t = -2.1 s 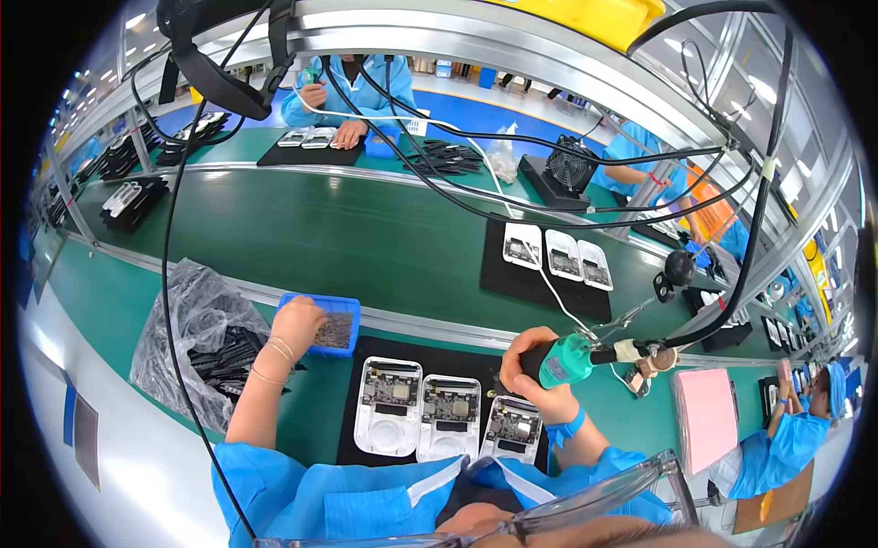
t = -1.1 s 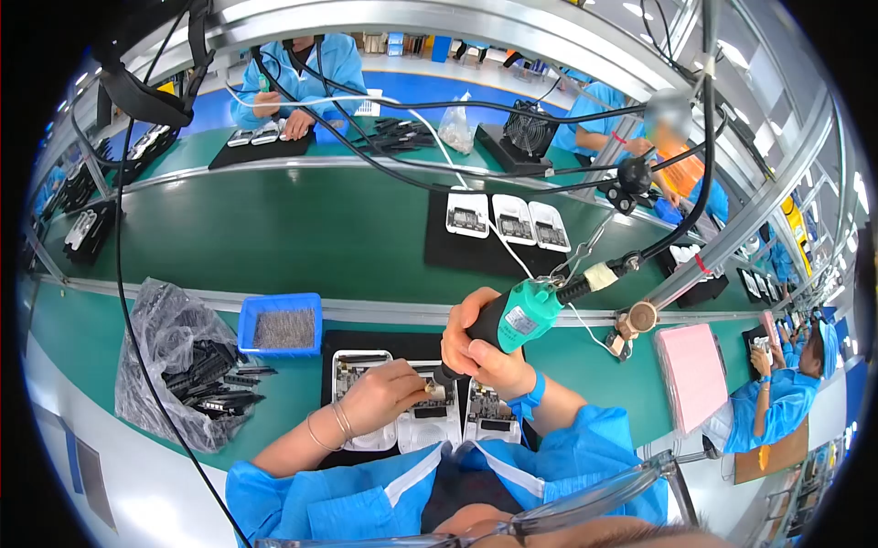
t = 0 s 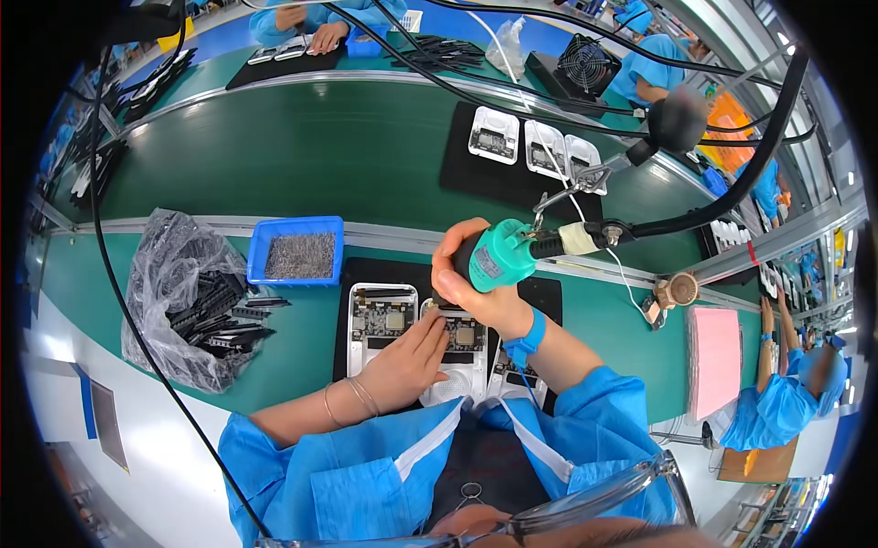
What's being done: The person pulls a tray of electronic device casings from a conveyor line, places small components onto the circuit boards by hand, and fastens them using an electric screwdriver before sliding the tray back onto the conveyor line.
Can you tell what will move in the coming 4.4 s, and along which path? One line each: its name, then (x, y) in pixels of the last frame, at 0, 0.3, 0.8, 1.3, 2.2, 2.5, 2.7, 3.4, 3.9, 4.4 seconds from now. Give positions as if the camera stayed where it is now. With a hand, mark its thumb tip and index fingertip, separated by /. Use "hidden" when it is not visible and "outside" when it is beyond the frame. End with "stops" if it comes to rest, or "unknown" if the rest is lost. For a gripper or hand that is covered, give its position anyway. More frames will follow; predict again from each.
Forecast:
green and black electric screwdriver: (490, 258) (476, 258) (443, 237) (470, 231) (452, 210) (454, 217) (452, 220) (483, 219) (518, 222) (455, 245)
left hand: (441, 379)/(441, 335) (442, 379)/(442, 335) (442, 379)/(443, 334) (311, 251)/(309, 247) (368, 298)/(364, 290) (387, 313)/(379, 306) (384, 307)/(377, 301) (381, 306)/(378, 295) (368, 291)/(371, 286) (371, 308)/(371, 301)
right hand: (436, 278)/(445, 250) (425, 281)/(433, 254) (398, 265)/(406, 245) (409, 263)/(417, 230) (382, 243)/(392, 215) (390, 253)/(400, 234) (385, 262)/(395, 226) (402, 243)/(421, 209) (429, 245)/(446, 205) (401, 265)/(409, 243)

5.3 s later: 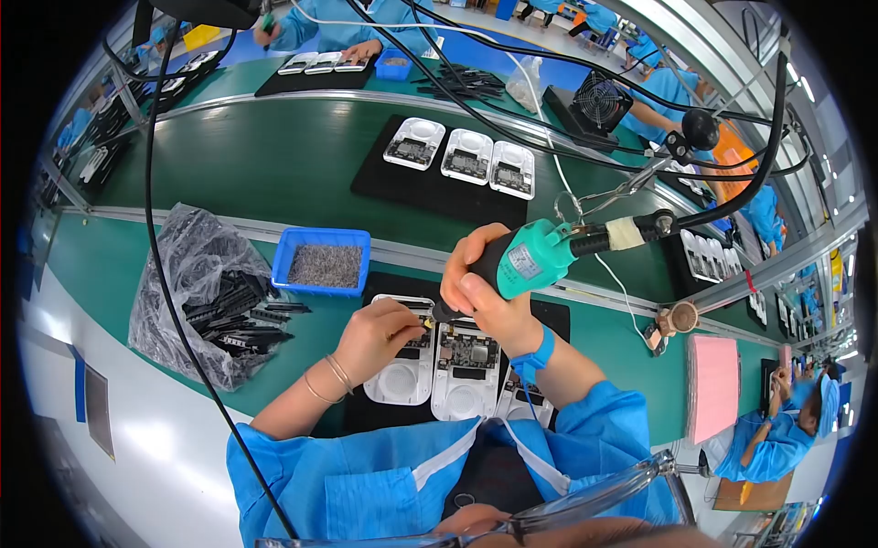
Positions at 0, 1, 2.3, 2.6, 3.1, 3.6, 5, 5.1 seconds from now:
green and black electric screwdriver: (519, 263) (454, 241) (373, 271) (550, 303) (621, 312) (618, 318) (723, 353) (724, 352)
left hand: (416, 332)/(414, 325) (412, 379)/(393, 327) (404, 383)/(397, 325) (403, 378)/(399, 332) (421, 237)/(432, 233) (476, 272)/(481, 275) (423, 323)/(432, 322) (423, 324)/(433, 322)
right hand: (459, 280)/(473, 255) (393, 260)/(403, 236) (338, 296)/(343, 263) (517, 323)/(530, 295) (592, 324)/(605, 293) (600, 334)/(609, 301) (707, 342)/(723, 318) (709, 340)/(724, 318)

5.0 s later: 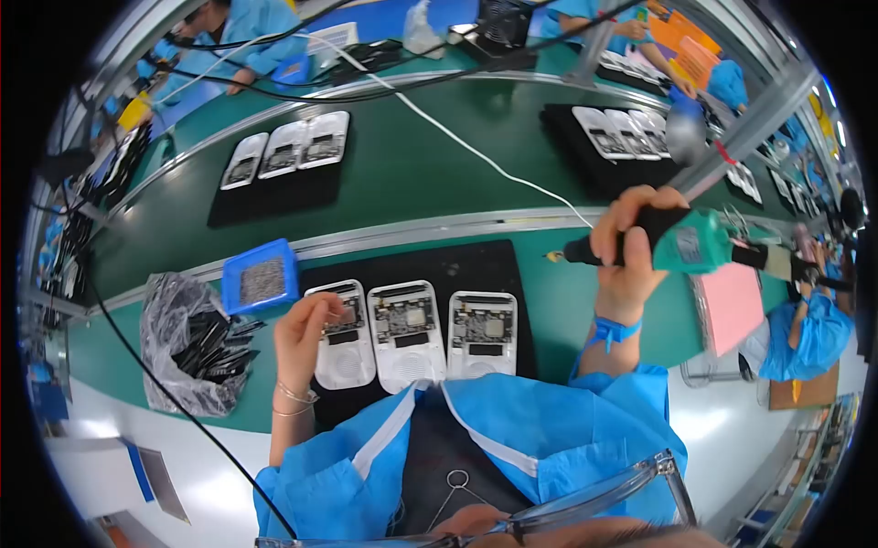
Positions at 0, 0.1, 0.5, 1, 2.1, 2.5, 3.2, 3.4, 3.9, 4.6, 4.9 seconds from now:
green and black electric screwdriver: (668, 242) (668, 241) (649, 236) (664, 248) (659, 238) (675, 263) (744, 311) (755, 334) (767, 345) (756, 324) (740, 310)
black foam tray with three white casings: (605, 148) (605, 148) (605, 148) (605, 148) (605, 148) (605, 148) (605, 148) (605, 148) (579, 141) (515, 118) (435, 119)
left hand: (325, 306)/(337, 302) (325, 307)/(338, 302) (265, 338)/(280, 329) outside outside outside/(172, 512) (403, 229)/(414, 234) (444, 206)/(455, 211) (515, 178)/(514, 179) (412, 154)/(417, 148) (335, 166)/(342, 165)
right hand: (632, 232)/(653, 193) (632, 229)/(654, 192) (602, 222)/(637, 192) (612, 233)/(643, 199) (611, 225)/(643, 193) (643, 262)/(664, 203) (697, 324)/(736, 267) (709, 357)/(750, 295) (721, 358)/(756, 307) (709, 332)/(737, 289) (691, 321)/(724, 275)

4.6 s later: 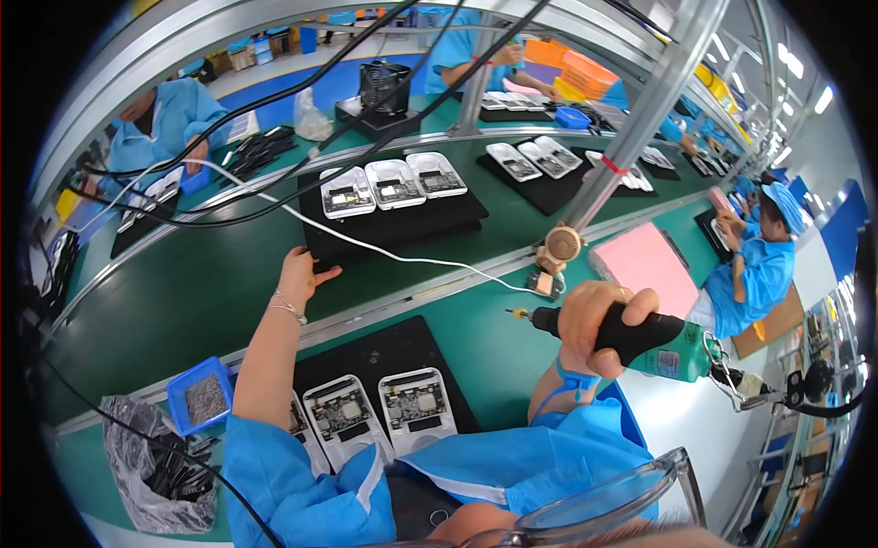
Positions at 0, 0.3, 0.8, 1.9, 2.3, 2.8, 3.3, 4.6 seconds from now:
green and black electric screwdriver: (653, 342) (632, 336) (590, 336) (475, 349) (551, 328) (538, 333) (554, 320) (681, 294)
black foam tray with three white casings: (348, 411) (348, 411) (348, 411) (340, 413) (280, 393) (249, 246) (271, 239) (257, 240)
black foam tray with three white casings: (391, 205) (323, 225) (295, 274) stops
left hand: (312, 252)/(316, 245) (245, 277)/(252, 273) (224, 312)/(222, 296) (333, 502)/(316, 474) (270, 477)/(271, 462) (223, 290)/(221, 284) (246, 269)/(262, 282) (487, 208)/(487, 211)
right hand: (603, 369)/(625, 318) (583, 363)/(608, 309) (551, 371)/(575, 316) (436, 372)/(437, 342) (496, 341)/(510, 310) (490, 348)/(502, 315) (507, 333)/(518, 304) (634, 301)/(655, 275)

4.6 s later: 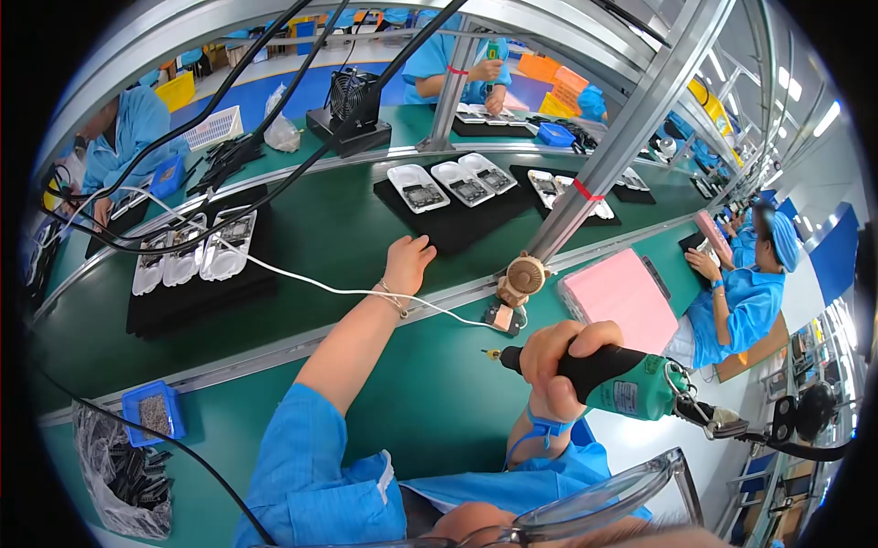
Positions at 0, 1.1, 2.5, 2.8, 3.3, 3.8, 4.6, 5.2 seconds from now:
green and black electric screwdriver: (615, 379) (570, 366) (514, 353) (493, 331) (498, 348) (504, 350) (475, 329) (448, 322)
black foam tray with three white casings: (454, 201) (369, 294) (331, 398) (353, 437) (354, 427) stops
left hand: (422, 234)/(423, 237) (318, 378)/(314, 360) (311, 305)/(331, 300) (400, 368)/(419, 352) (432, 470)/(429, 464) (288, 515)/(262, 496) (214, 444)/(203, 428) (198, 384)/(195, 387)
right hand: (542, 385)/(579, 350) (507, 380)/(530, 339) (464, 371)/(470, 344) (452, 345)/(456, 322) (463, 366)/(465, 341) (470, 372)/(472, 346) (433, 351)/(438, 322) (399, 349)/(406, 317)

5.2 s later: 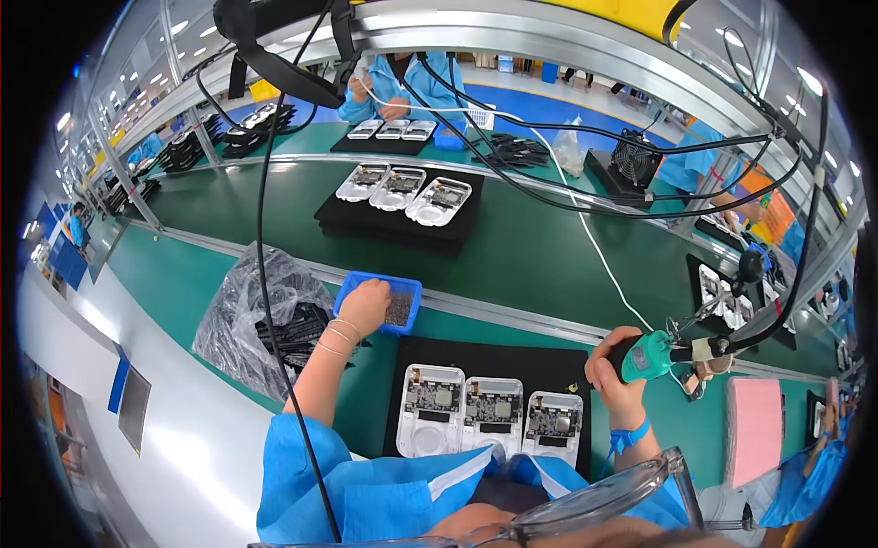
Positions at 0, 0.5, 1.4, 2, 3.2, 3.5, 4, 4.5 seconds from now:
green and black electric screwdriver: (641, 358) (626, 333) (593, 363) (598, 365) (514, 321) (506, 319) (485, 324) (510, 319)
left hand: (388, 301)/(382, 301) (446, 361)/(453, 353) (494, 408)/(488, 398) (430, 360)/(431, 352) (456, 370)/(458, 359) (457, 373)/(460, 359) stops
right hand: (597, 359)/(613, 338) (583, 335)/(599, 312) (547, 383)/(561, 348) (553, 384)/(566, 350) (470, 338)/(480, 310) (465, 334)/(472, 308) (451, 338)/(458, 324) (469, 336)/(478, 313)

